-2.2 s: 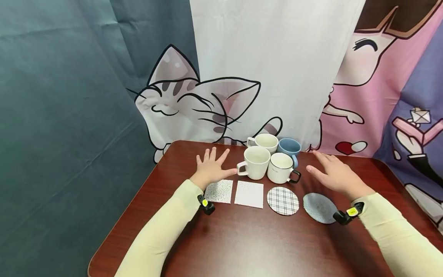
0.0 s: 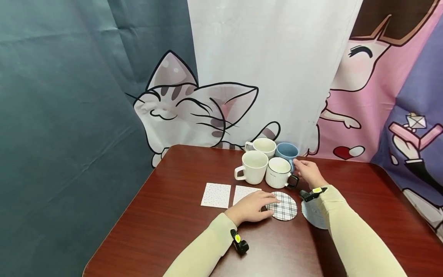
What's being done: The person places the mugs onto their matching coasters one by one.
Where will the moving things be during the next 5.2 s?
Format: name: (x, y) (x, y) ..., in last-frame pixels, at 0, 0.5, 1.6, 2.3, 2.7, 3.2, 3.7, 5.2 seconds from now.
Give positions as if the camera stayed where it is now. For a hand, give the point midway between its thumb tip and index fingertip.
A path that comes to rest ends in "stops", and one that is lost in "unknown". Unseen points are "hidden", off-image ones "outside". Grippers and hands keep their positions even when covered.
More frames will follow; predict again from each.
blue mug: (287, 153) (287, 153) (289, 154) (309, 157) (317, 156) (322, 159) (327, 162) (329, 195)
left hand: (277, 208) (276, 208) (274, 202) (284, 204) (299, 212) (306, 219) (306, 223) unknown
right hand: (293, 163) (291, 165) (293, 162) (309, 162) (318, 162) (324, 165) (330, 171) (336, 209)

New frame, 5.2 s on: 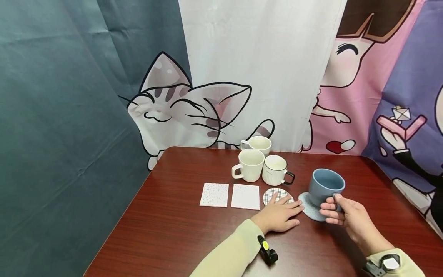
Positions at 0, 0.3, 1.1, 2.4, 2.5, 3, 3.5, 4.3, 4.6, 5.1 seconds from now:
right hand: (332, 200) (329, 204) (328, 208) (325, 205) (326, 206) (339, 207) (356, 197) (343, 173) (330, 168) (297, 164)

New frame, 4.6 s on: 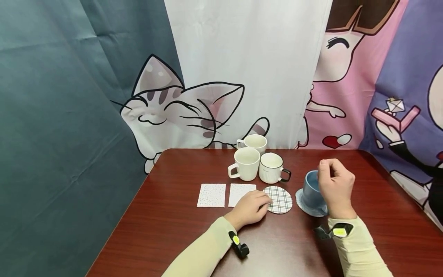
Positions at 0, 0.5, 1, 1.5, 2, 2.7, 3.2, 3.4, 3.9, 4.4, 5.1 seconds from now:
white mug with black rim and handle: (271, 168) (271, 168) (271, 168) (271, 168) (270, 169) (272, 167) (271, 167) (272, 165) (278, 167) (278, 174) (282, 184)
left hand: (271, 204) (267, 204) (263, 205) stops
right hand: (324, 164) (292, 161) (285, 167) (287, 170) (280, 175) (269, 177) (270, 176) (272, 176) (280, 179) (284, 186) (290, 200)

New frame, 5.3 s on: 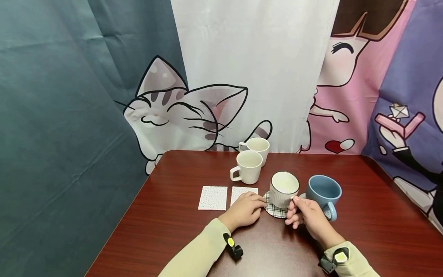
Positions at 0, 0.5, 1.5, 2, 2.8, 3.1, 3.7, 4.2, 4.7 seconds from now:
right hand: (292, 206) (291, 207) (294, 198) (281, 181) (275, 183) stops

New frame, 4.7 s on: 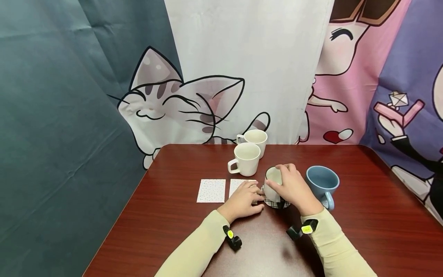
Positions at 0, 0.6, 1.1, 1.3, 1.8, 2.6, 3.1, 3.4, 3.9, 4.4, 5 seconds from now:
right hand: (272, 175) (271, 175) (272, 174) (271, 174) (271, 174) (260, 185) (248, 198) (246, 206) stops

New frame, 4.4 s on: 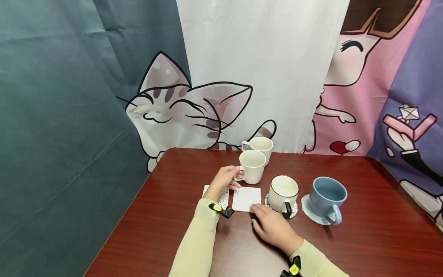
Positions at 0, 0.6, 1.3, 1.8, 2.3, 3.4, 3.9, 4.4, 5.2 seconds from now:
cream mug with squared handle: (252, 167) (253, 167) (251, 167) (246, 169) (244, 177) (246, 184) stops
left hand: (241, 171) (246, 172) (242, 173) (236, 175) (231, 183) (233, 190) (230, 175) (252, 174) (252, 175)

